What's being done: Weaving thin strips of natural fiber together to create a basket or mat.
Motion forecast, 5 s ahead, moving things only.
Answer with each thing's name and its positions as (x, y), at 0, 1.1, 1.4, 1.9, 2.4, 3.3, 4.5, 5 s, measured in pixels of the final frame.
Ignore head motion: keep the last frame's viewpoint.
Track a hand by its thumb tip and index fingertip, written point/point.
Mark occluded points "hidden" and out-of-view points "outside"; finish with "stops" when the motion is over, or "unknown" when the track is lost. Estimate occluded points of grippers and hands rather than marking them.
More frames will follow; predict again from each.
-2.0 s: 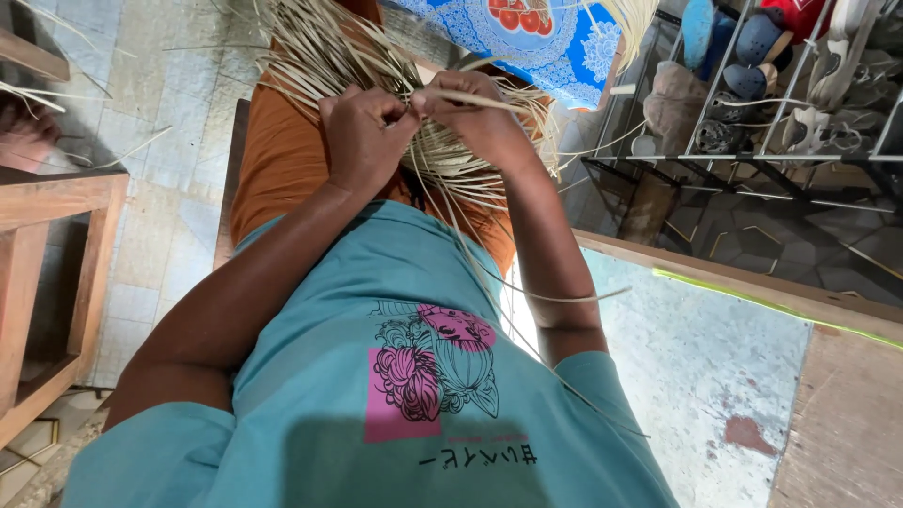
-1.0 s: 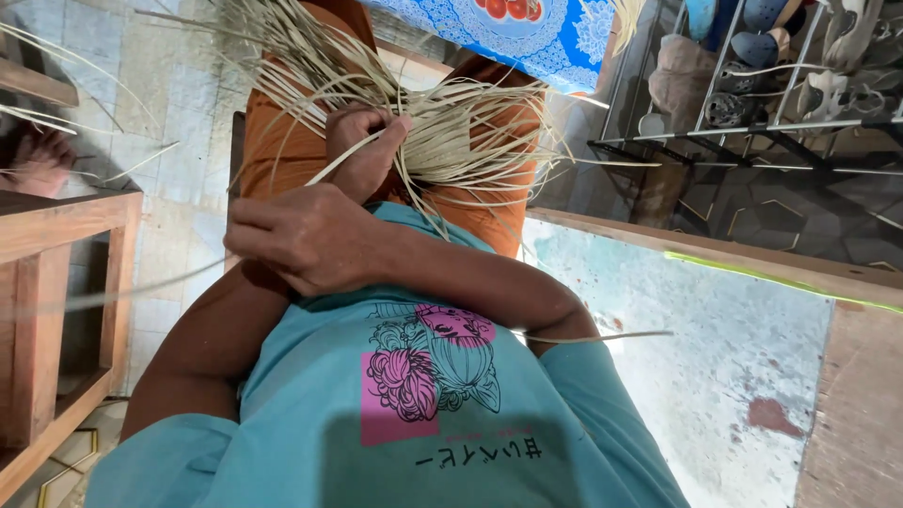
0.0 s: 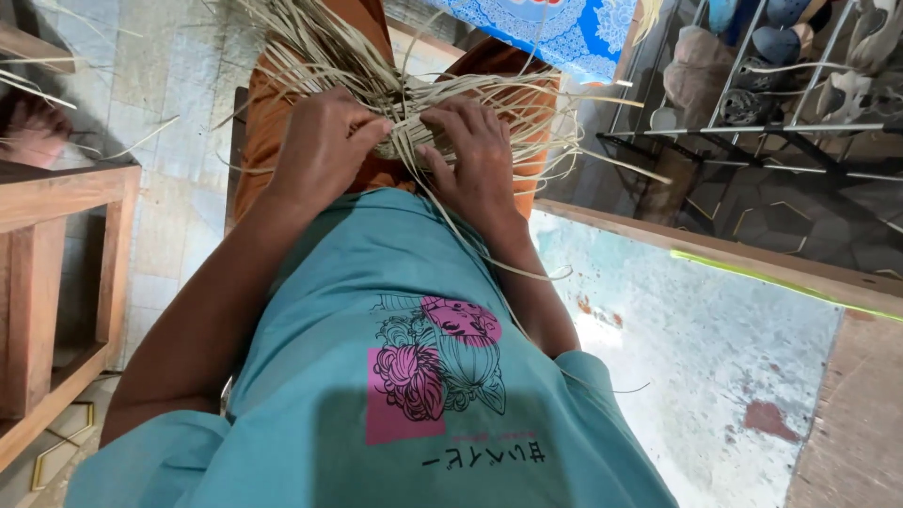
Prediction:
left hand: (388, 119)/(380, 118) (373, 151)/(373, 153) (379, 144)/(367, 169) (388, 143)/(387, 147) (381, 151)/(386, 157) (393, 152)/(391, 153) (389, 134)/(392, 143) (383, 135)/(388, 141)
right hand: (417, 141)/(424, 115) (408, 147)/(414, 139) (395, 168)/(391, 165) (416, 160)/(416, 171) (419, 176)/(409, 180) (412, 126)/(432, 128) (380, 124)/(384, 126) (405, 159)/(400, 170)

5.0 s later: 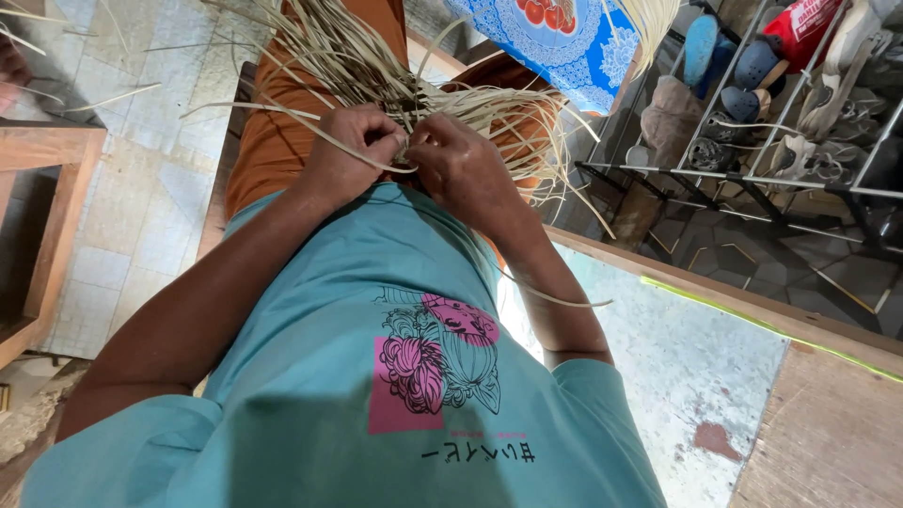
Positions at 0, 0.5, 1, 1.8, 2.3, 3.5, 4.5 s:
right hand: (419, 159)/(413, 168) (445, 137)/(447, 154) (415, 125)/(414, 138) (406, 117)/(425, 121) (429, 159)/(430, 169) (421, 112)/(421, 130) (417, 105)/(425, 104)

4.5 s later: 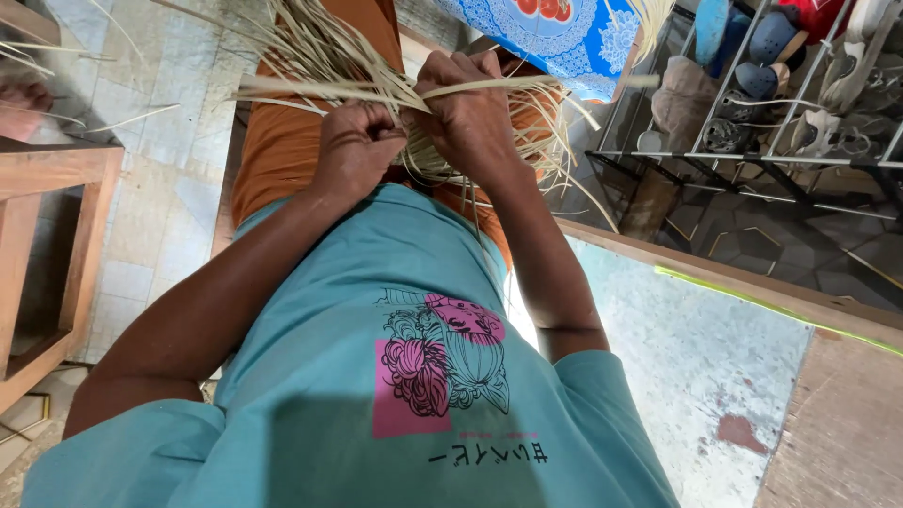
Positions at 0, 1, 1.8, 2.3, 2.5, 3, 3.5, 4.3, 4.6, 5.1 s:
partly woven straw basket: (420, 127) (433, 129) (421, 128) (429, 126) (429, 125) (446, 113) (436, 128) (426, 135) (427, 142) (428, 120)
left hand: (398, 134)/(392, 148) (406, 117)/(402, 137) (424, 117)/(402, 113) (422, 114)/(415, 110) (424, 106)/(421, 108) (425, 96)/(386, 127) (416, 132)/(402, 136) (418, 153)/(383, 164) (396, 173)/(386, 168) (390, 112)/(382, 129)
right hand: (406, 105)/(414, 104) (618, 106)/(562, 117) (424, 122)/(422, 111) (434, 113)/(424, 112) (426, 113)/(435, 119) (364, 155)/(349, 138) (329, 212)/(323, 188) (447, 172)/(437, 98) (441, 205)/(447, 114) (436, 163)/(455, 95)

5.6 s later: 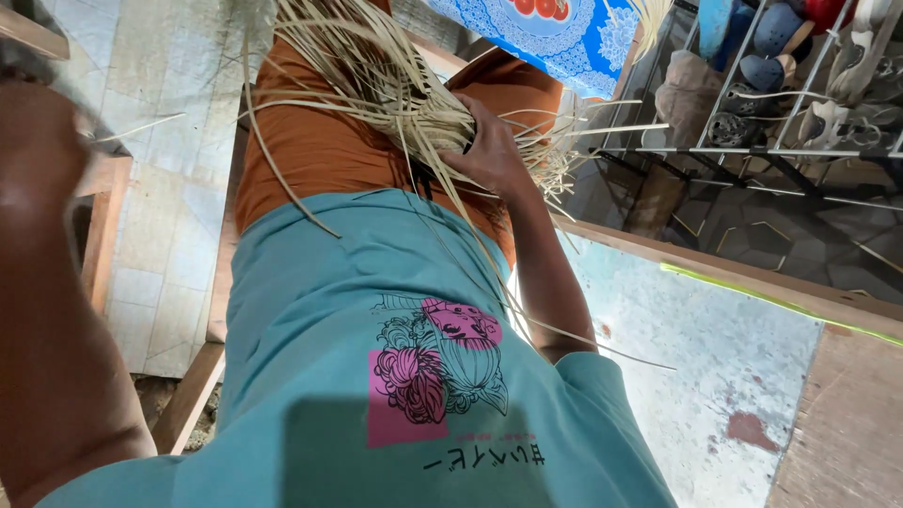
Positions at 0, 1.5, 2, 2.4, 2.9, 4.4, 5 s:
partly woven straw basket: (426, 116) (431, 115) (410, 106) (407, 106) (413, 105) (423, 106) (429, 102)
left hand: (103, 140)/(83, 139) (392, 103)/(392, 109) (396, 122)/(394, 123) (402, 132)/(395, 130) (405, 120)/(397, 127) (399, 111)/(396, 125) (395, 112)/(396, 122)
right hand: (439, 151)/(452, 93) (487, 79)/(477, 40) (411, 132)/(381, 127) (401, 102)/(411, 108) (422, 108)/(431, 112) (430, 131)/(425, 137) (406, 150)/(414, 156)

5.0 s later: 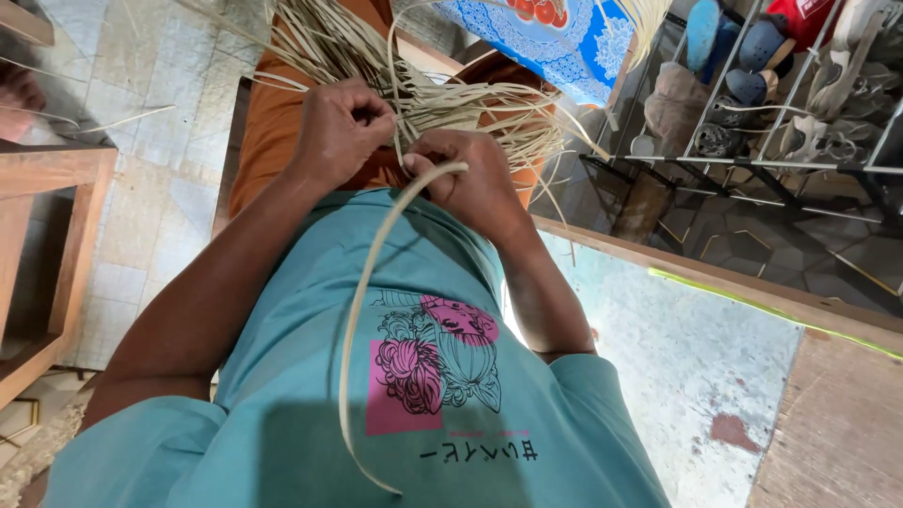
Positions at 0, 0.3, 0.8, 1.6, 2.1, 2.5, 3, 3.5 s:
partly woven straw basket: (426, 107) (429, 112) (424, 122) stops
left hand: (392, 116)/(392, 126) (399, 120)/(400, 126) (394, 134)/(392, 144) (400, 125)/(405, 130) (403, 122)/(403, 130) (408, 132)/(402, 137) (400, 133)/(396, 144) (406, 134)/(381, 137)
right hand: (404, 154)/(410, 160) (409, 151)/(417, 162) (403, 95)/(399, 117) (416, 134)/(423, 150) (436, 141)/(461, 164) (419, 156)/(441, 174) (425, 85)/(424, 87) (445, 98)/(441, 105)

